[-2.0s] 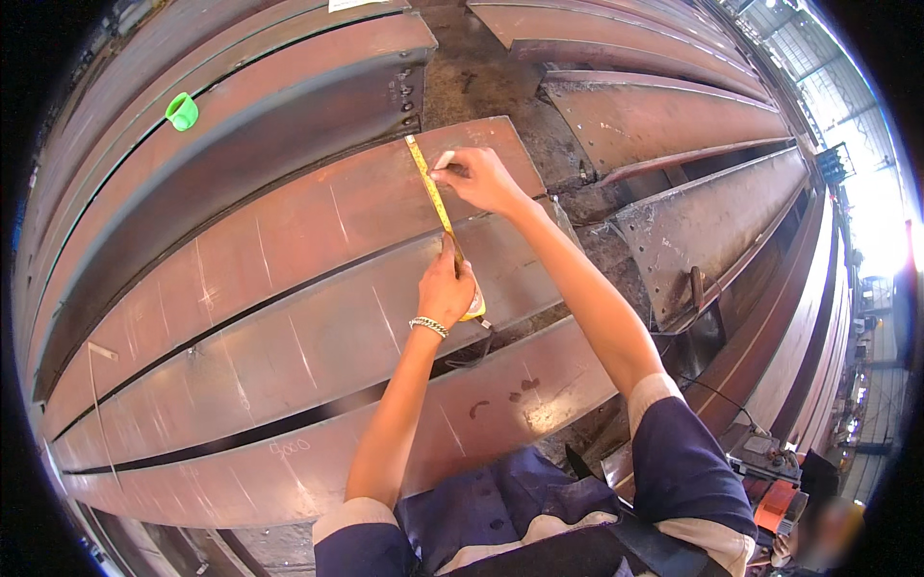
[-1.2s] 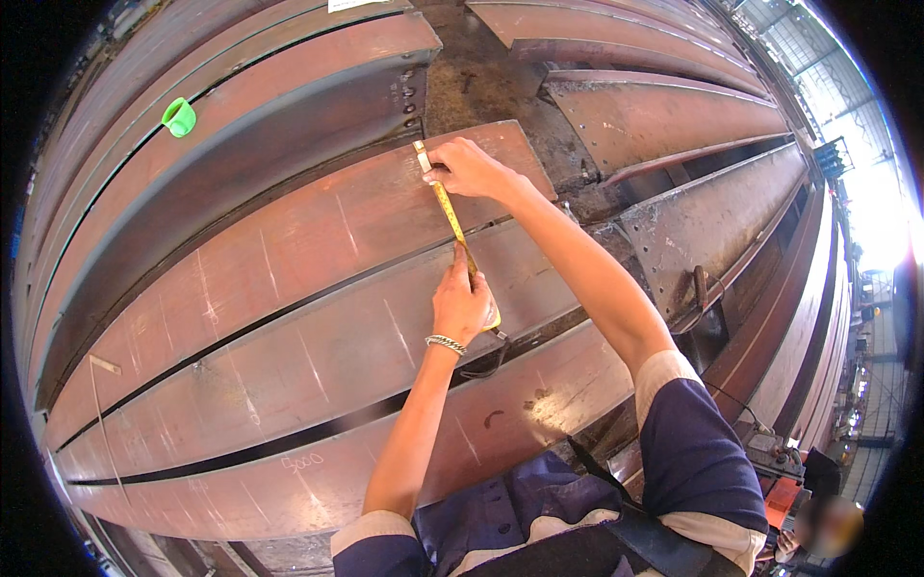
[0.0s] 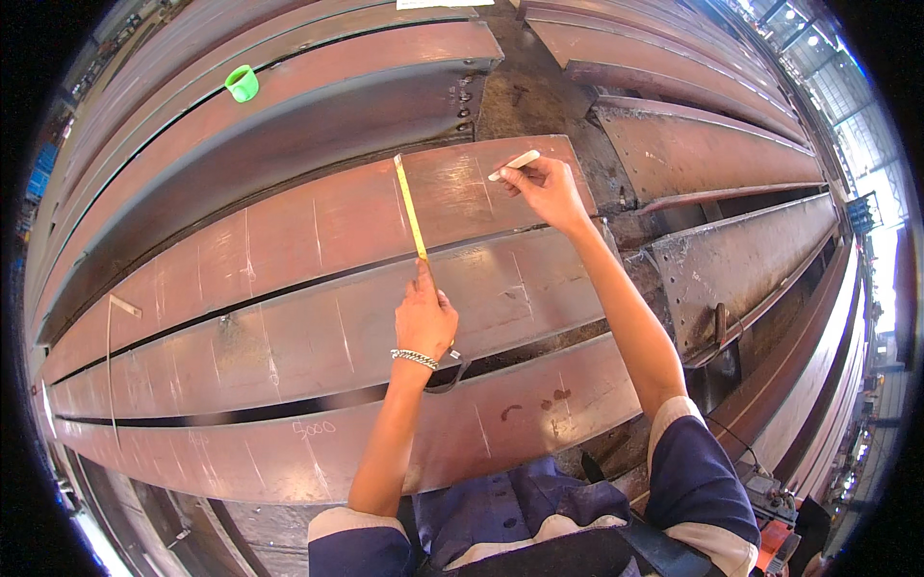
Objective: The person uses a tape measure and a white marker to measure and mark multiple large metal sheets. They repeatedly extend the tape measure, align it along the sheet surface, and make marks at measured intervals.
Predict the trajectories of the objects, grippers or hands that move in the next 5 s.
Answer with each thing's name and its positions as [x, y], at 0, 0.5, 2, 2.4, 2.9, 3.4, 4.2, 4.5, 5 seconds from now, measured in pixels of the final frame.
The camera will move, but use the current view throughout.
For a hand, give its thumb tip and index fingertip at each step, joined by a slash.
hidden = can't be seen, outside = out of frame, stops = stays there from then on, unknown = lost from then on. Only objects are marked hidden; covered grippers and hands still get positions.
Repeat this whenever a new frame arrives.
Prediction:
yellow tape measure: [416, 231] [414, 232] [418, 240] [419, 239] [428, 233] [451, 335] [448, 337] [453, 343] [454, 343]
white chalk marker: [514, 164] [493, 173] [392, 186] [397, 160] [483, 159] [559, 238] [458, 275] [424, 280] [421, 288]
left hand: [440, 295]/[418, 260] [436, 294]/[413, 260] [438, 299]/[416, 265] [437, 298]/[417, 265] [451, 305]/[426, 260] [475, 406]/[451, 367] stops
right hand: [503, 173]/[500, 172] [481, 181]/[481, 181] [400, 196]/[405, 192] [393, 171]/[389, 170] [467, 169]/[467, 167] [544, 241]/[537, 236] [456, 286]/[454, 285] [430, 293]/[437, 289] [434, 299]/[446, 294]

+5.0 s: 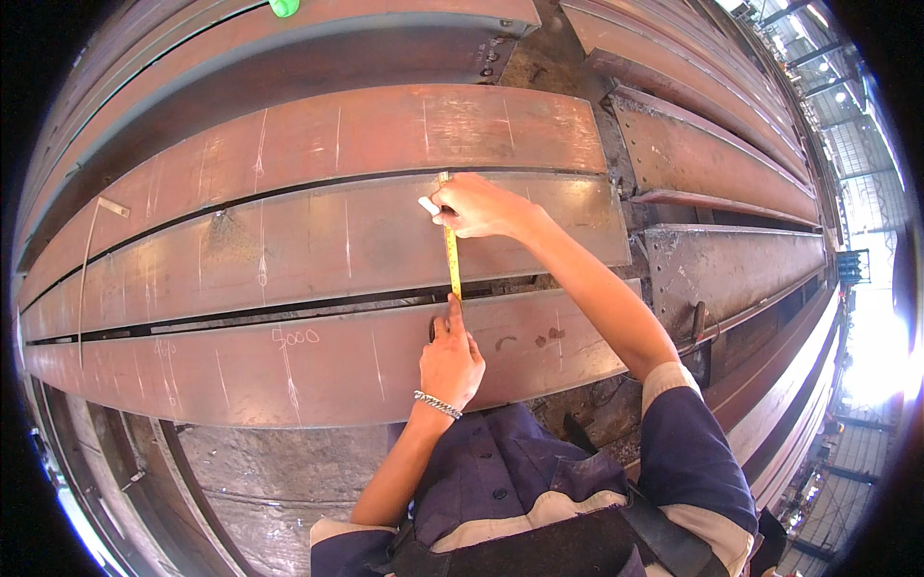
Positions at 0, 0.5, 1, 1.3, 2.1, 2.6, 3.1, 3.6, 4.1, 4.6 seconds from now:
yellow tape measure: [453, 267] [456, 268] [454, 262] [463, 272] [478, 359] [477, 371] stops
white chalk marker: [430, 206] [419, 213] [477, 174] [551, 212] [530, 267] [508, 271] [494, 278] [501, 280] [505, 283] [479, 316]
left hand: [467, 340]/[447, 295] [471, 341]/[449, 294] [469, 338]/[449, 291] [476, 353]/[457, 306] [487, 434]/[471, 396] [490, 445]/[472, 408] stops
right hand: [441, 220]/[454, 216] [433, 220]/[435, 218] [468, 185]/[463, 182] [533, 218]/[528, 213] [517, 274]/[507, 268] [496, 282]/[488, 277] [483, 291]/[473, 285] [490, 291]/[481, 286] [493, 294]/[483, 288] [477, 333]/[477, 330]

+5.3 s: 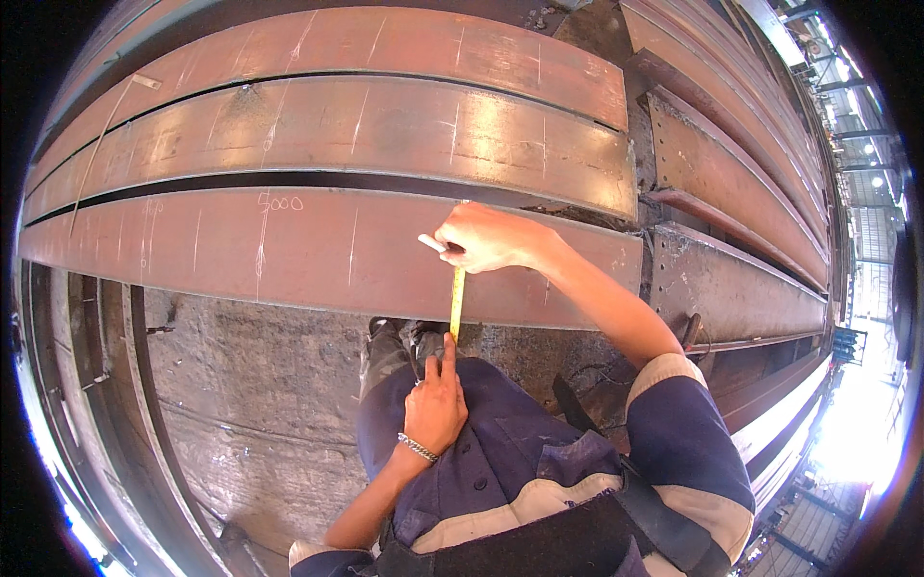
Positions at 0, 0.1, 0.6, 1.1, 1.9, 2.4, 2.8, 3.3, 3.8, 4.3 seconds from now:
yellow tape measure: [458, 299] [457, 299] [457, 294] [380, 280] [362, 282] [365, 282] [364, 282] [364, 288] [366, 289] [362, 276]
white chalk marker: [432, 242] [428, 246] [444, 200] [458, 176] [442, 185] [443, 185] [376, 202] [331, 233] [329, 239] [323, 182]
left hand: [455, 384]/[443, 334] [455, 384]/[443, 334] [454, 381]/[443, 332] [379, 375]/[365, 325] [366, 377]/[349, 325] stops
right hand: [449, 259]/[465, 252] [449, 259]/[463, 252] [440, 214]/[442, 211] [451, 190]/[441, 188] [432, 198]/[423, 193] [434, 200]/[425, 195] [378, 224]/[382, 220] [348, 244]/[360, 234] [346, 247]/[355, 236] [324, 199]/[329, 197]

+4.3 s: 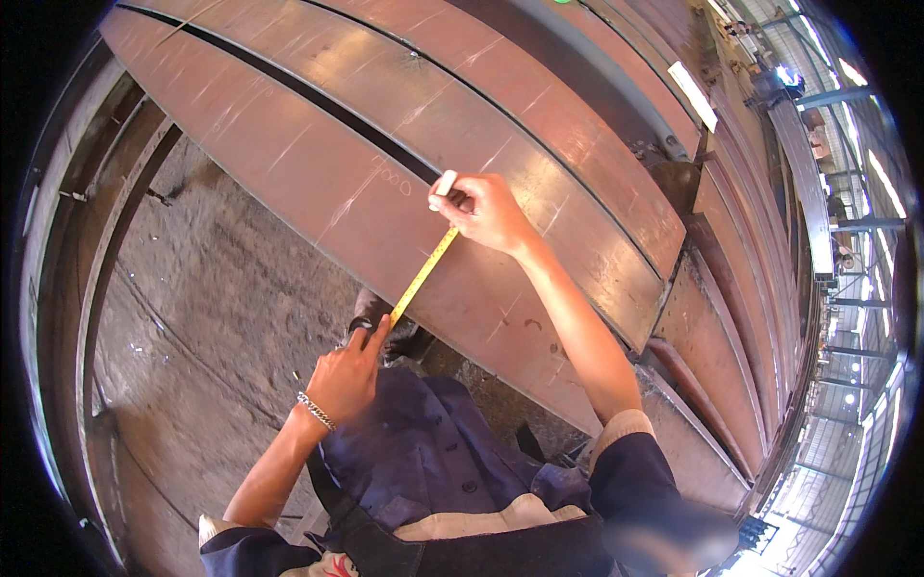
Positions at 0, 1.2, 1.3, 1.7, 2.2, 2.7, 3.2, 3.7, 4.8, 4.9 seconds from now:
yellow tape measure: [417, 281] [480, 185] [480, 186] [480, 186] [477, 190] [477, 191] [479, 190] [483, 179] [523, 126] [523, 126]
white chalk marker: [443, 186] [587, 203] [584, 201] [537, 151] [488, 139] [487, 140] [479, 138] [548, 120] [572, 185] [571, 185]
left hand: [370, 365]/[383, 314] [438, 253]/[449, 203] [438, 253]/[449, 203] [438, 252]/[449, 207] [438, 252]/[450, 209] [439, 253]/[450, 209] [440, 252]/[452, 209] [441, 243]/[454, 201] [495, 169]/[501, 136] [495, 169]/[501, 137]
right hand: [435, 200]/[438, 201] [575, 202]/[572, 200] [572, 199]/[569, 198] [524, 158]/[526, 160] [490, 154]/[498, 156] [490, 153]/[499, 159] [481, 147]/[492, 150] [536, 120]/[533, 120] [560, 179]/[558, 184] [560, 179]/[558, 183]

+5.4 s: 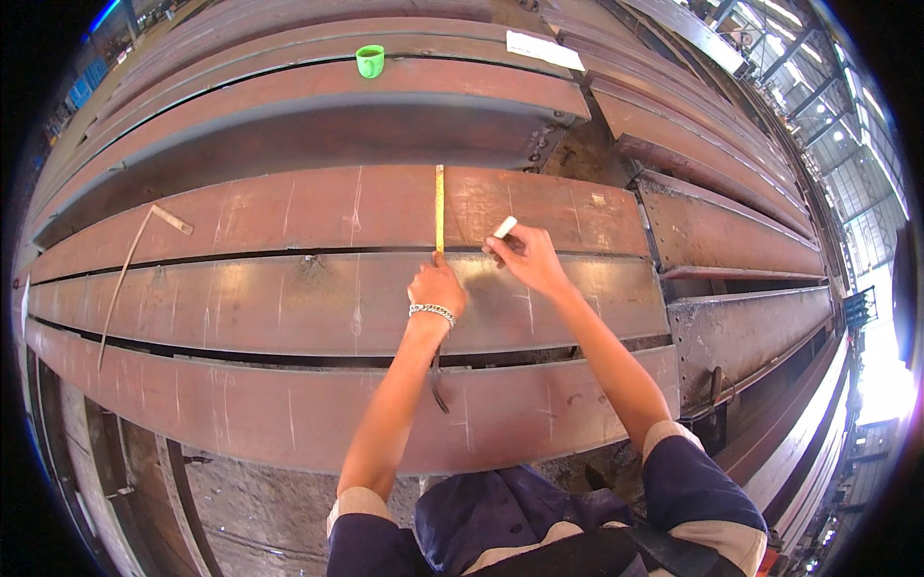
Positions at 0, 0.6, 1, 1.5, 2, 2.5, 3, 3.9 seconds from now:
yellow tape measure: [440, 229] [443, 231] [443, 233] [443, 233] [442, 228] [501, 231] [535, 334] [518, 437]
white chalk marker: [501, 232] [434, 179] [427, 183] [415, 176] [492, 185] [552, 311] [559, 398] [560, 409]
left hand: [451, 286]/[431, 251] [450, 289]/[434, 257] [450, 290]/[436, 259] [450, 292]/[435, 258] [449, 288]/[436, 259] [512, 307]/[496, 263] [542, 394]/[534, 361] [446, 496]/[439, 491]
right hand: [489, 241]/[491, 242] [436, 194]/[440, 192] [433, 197]/[438, 195] [417, 185]/[417, 185] [482, 189]/[483, 191] [542, 315]/[534, 322] [540, 416]/[550, 397] [581, 406]/[568, 400]

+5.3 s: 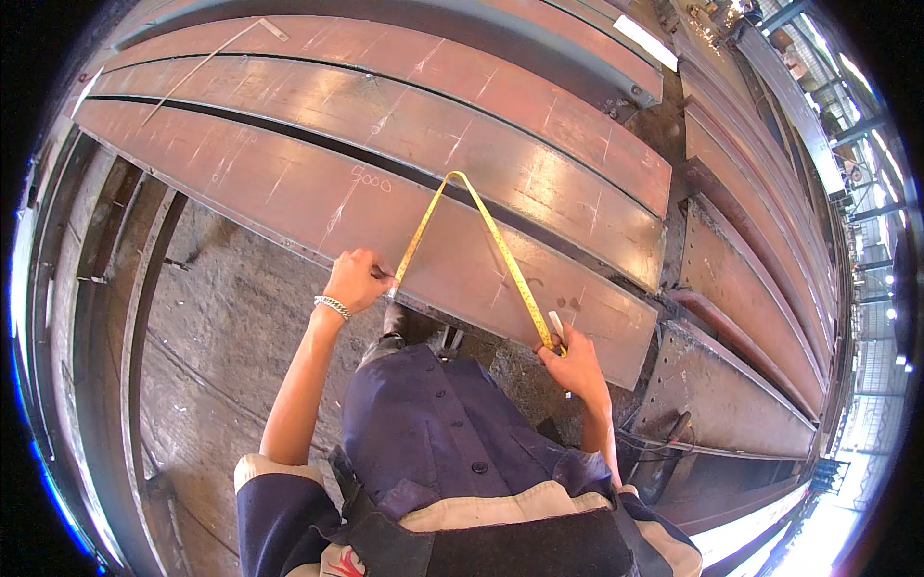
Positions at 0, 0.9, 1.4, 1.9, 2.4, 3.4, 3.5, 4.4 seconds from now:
yellow tape measure: [497, 235] [501, 237] [501, 230] [473, 153] [449, 245] [638, 391] [654, 376] [720, 227]
white chalk marker: [556, 325] [554, 329] [554, 327] hidden hidden [577, 476] [594, 468] [739, 387]
left hand: [393, 282]/[386, 276] [395, 275]/[390, 270] [386, 266]/[380, 262] [550, 296]/[535, 243] [398, 525]/[415, 493] [364, 258]/[362, 282] [368, 250]/[364, 274] [365, 276]/[357, 297]
right hand: [540, 347]/[554, 340] [540, 353]/[548, 342] [537, 348]/[548, 338] [541, 342]/[551, 333] [449, 380]/[467, 378] [547, 471]/[552, 466] [566, 463]/[570, 459] [709, 406]/[721, 405]

